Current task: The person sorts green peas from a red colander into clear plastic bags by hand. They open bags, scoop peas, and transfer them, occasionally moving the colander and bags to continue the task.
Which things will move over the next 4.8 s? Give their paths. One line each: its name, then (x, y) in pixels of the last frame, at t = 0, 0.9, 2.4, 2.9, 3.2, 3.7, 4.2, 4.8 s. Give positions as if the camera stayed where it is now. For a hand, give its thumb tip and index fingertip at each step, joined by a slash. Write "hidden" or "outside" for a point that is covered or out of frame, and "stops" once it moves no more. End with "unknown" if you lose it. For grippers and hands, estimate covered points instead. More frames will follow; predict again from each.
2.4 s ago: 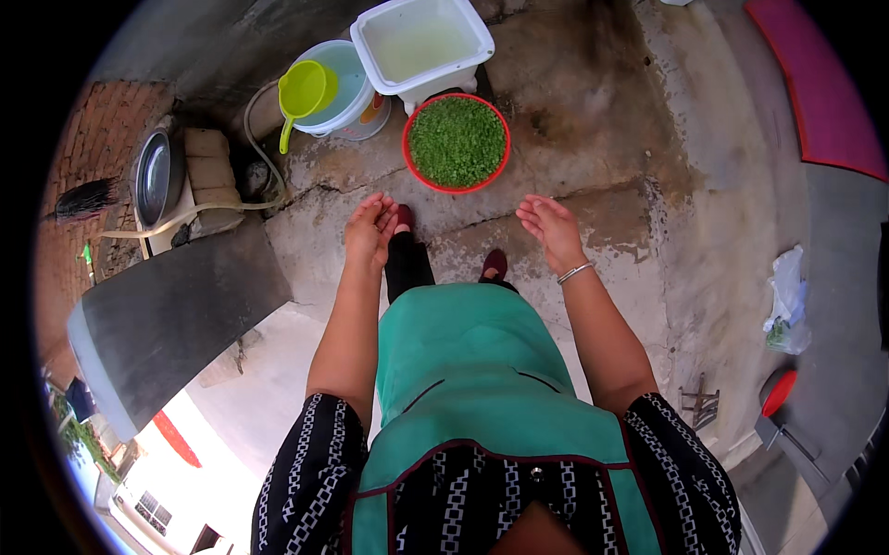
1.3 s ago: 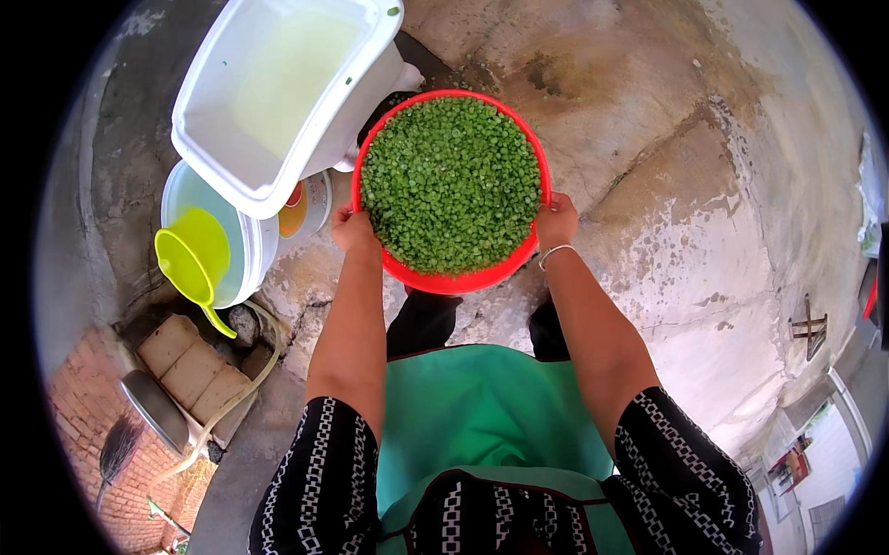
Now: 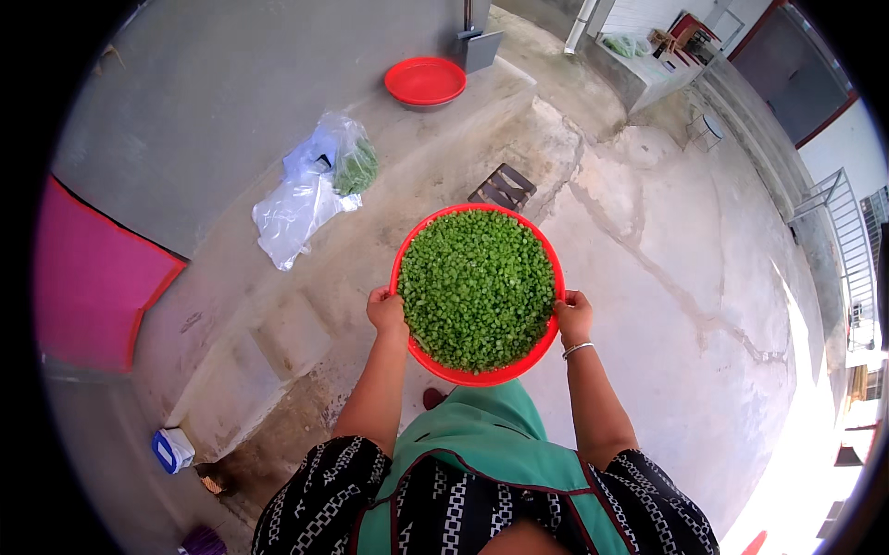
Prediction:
red colander of green peas: (476, 293) (425, 112) (420, 105) stops
clear plastic bag of green peas: (350, 157) (350, 157) (350, 157) (331, 213) (321, 202) (360, 165) (360, 170) (357, 174)
left hand: (399, 299)/(393, 288) (370, 127)/(364, 122) (367, 108)/(359, 107) (311, 214)/(307, 218) (292, 217)/(291, 213) (304, 200)/(288, 201) (330, 199)/(326, 206) (346, 182)/(347, 189)
right hand: (558, 301)/(560, 297) (487, 108)/(488, 107) (468, 68)/(469, 61) (327, 181)/(318, 165) (320, 154)/(316, 155) (381, 113)/(376, 101) (365, 139)/(361, 133) (337, 133)/(335, 138)

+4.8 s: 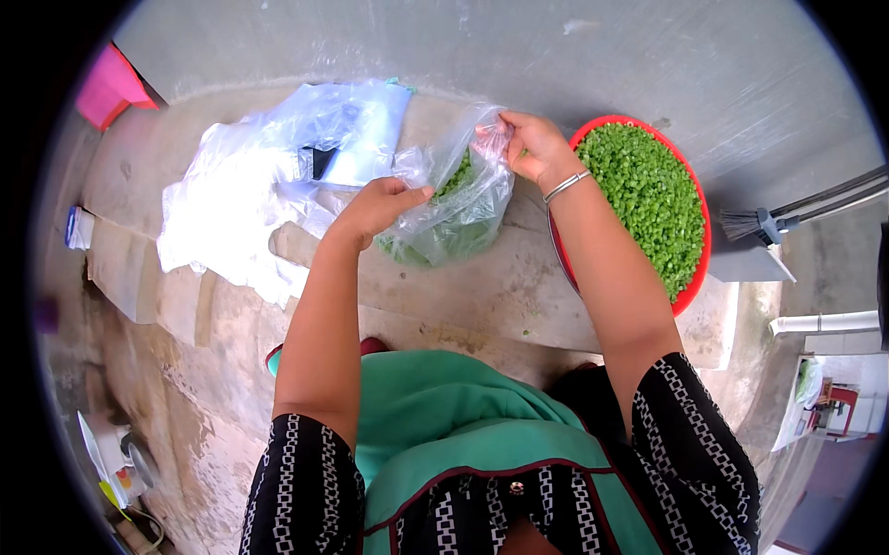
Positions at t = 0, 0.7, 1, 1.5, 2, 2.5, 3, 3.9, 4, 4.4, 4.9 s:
clear plastic bag of green peas: (447, 197) (454, 188) (470, 200) (457, 182) (476, 200) (486, 185) (480, 191) stops
handful of green peas: hidden hidden hidden hidden hidden hidden hidden (656, 192) (659, 195) (663, 190) (514, 160)
left hand: (420, 188)/(414, 198) (363, 160)/(368, 145) (416, 216)/(411, 194) (396, 216)/(392, 192) (420, 235)/(404, 210) (520, 290)/(524, 264) (592, 198)/(583, 170) (663, 172)/(633, 152) (665, 171)/(639, 155) (665, 165)/(647, 154) (510, 136)/(503, 135)
right hand: (497, 113)/(487, 116) (475, 151)/(473, 137) (506, 256)/(506, 253) (508, 186)/(503, 172) (522, 218)/(515, 211) (534, 154)/(528, 149) (710, 215)/(703, 207) (685, 188)/(671, 182) (688, 188)/(674, 182) (689, 183)/(678, 175) (545, 142)/(533, 136)

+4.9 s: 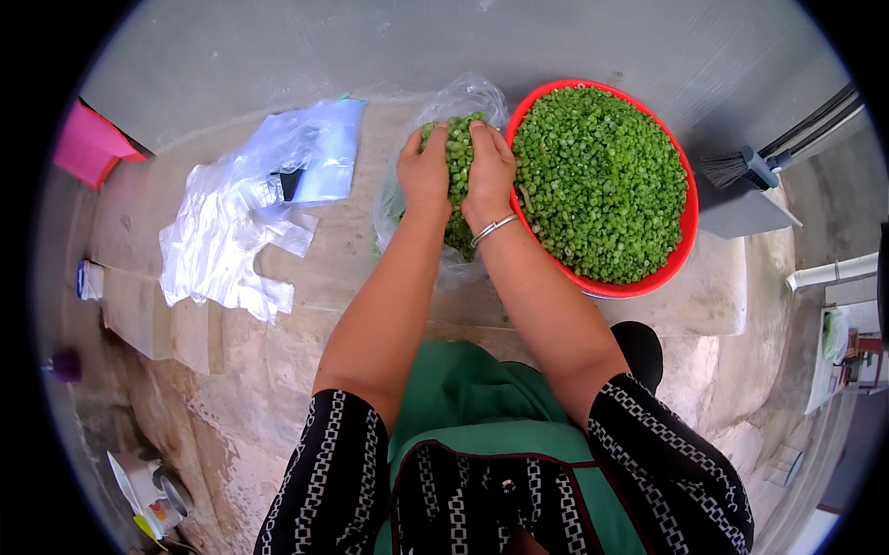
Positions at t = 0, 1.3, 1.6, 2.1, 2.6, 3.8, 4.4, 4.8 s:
handful of green peas: hidden hidden (625, 179) (635, 163) (456, 146) hidden hidden hidden
left hand: (446, 123)/(444, 124) (610, 178)/(572, 149) (630, 158)/(614, 147) (641, 141)/(631, 132) (444, 125)/(436, 122) (583, 112)/(566, 94) (635, 130)/(604, 116) (640, 124)/(612, 113)
right hand: (481, 121)/(471, 118) (657, 196)/(661, 197) (652, 169)/(638, 165) (662, 149)/(653, 144) (474, 121)/(470, 118) (683, 156)/(680, 152) (653, 138)/(642, 135) (662, 134)/(653, 129)

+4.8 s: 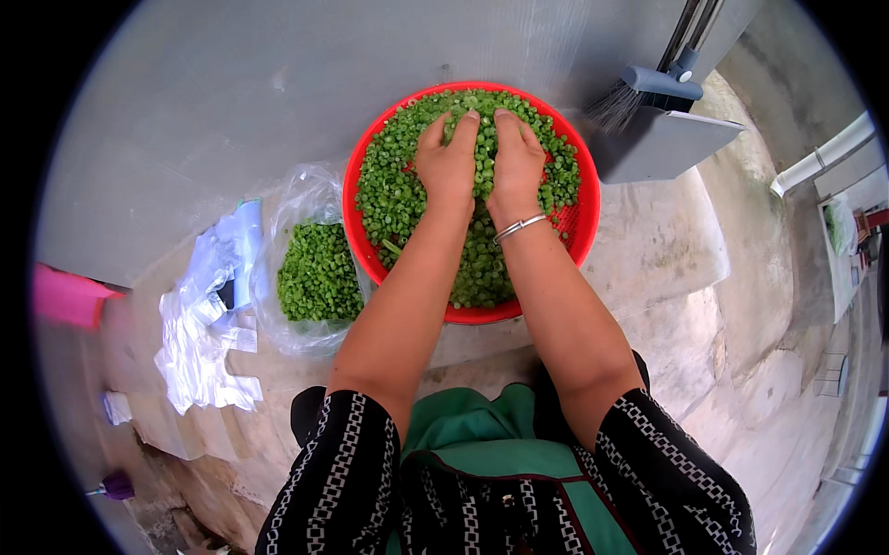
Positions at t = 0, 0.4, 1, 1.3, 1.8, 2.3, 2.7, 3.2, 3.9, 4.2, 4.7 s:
clear plastic bag of green peas: (314, 264) (314, 264) (314, 264) (314, 264) (314, 264) (314, 264) (314, 264) (314, 264) (314, 264) (308, 296) (307, 278)
handful of green peas: (483, 142) (373, 163) hidden hidden hidden hidden hidden hidden hidden hidden hidden
handful of green peas: hidden hidden hidden hidden hidden (483, 182) (483, 172) (314, 215) hidden hidden hidden
left hand: (471, 113)/(450, 114) (352, 146)/(347, 142) (319, 257)/(305, 235) (305, 270)/(296, 250) (404, 208)/(385, 188) (470, 157)/(452, 153) (468, 151)/(453, 145) (296, 204)/(290, 197) (294, 274)/(299, 254) (270, 256)/(271, 239) (296, 330)/(316, 315)
right hand: (501, 110)/(496, 109) (377, 133)/(378, 126) (314, 237)/(315, 215) (308, 257)/(308, 242) (563, 171)/(563, 163) (504, 154)/(494, 152) (498, 142)/(493, 139) (309, 187)/(307, 187) (333, 294)/(318, 252) (282, 251)/(281, 237) (325, 332)/(330, 322)

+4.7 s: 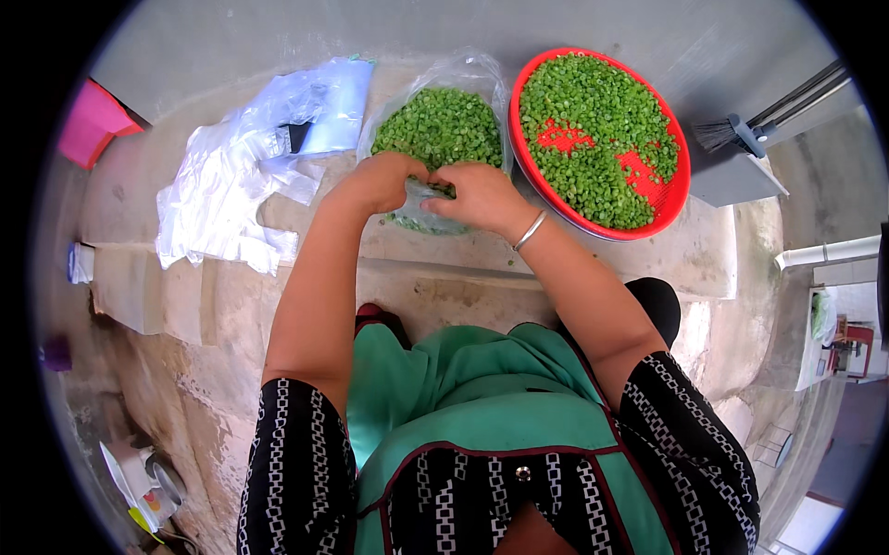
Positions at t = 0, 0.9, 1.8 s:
clear plastic bag of green peas: (438, 139) (441, 144) (456, 152)
left hand: (394, 186)/(420, 180) (393, 202)/(408, 196) (431, 112)/(442, 98)
right hand: (438, 194)/(442, 189) (484, 76)/(482, 76) (531, 96)/(523, 79)

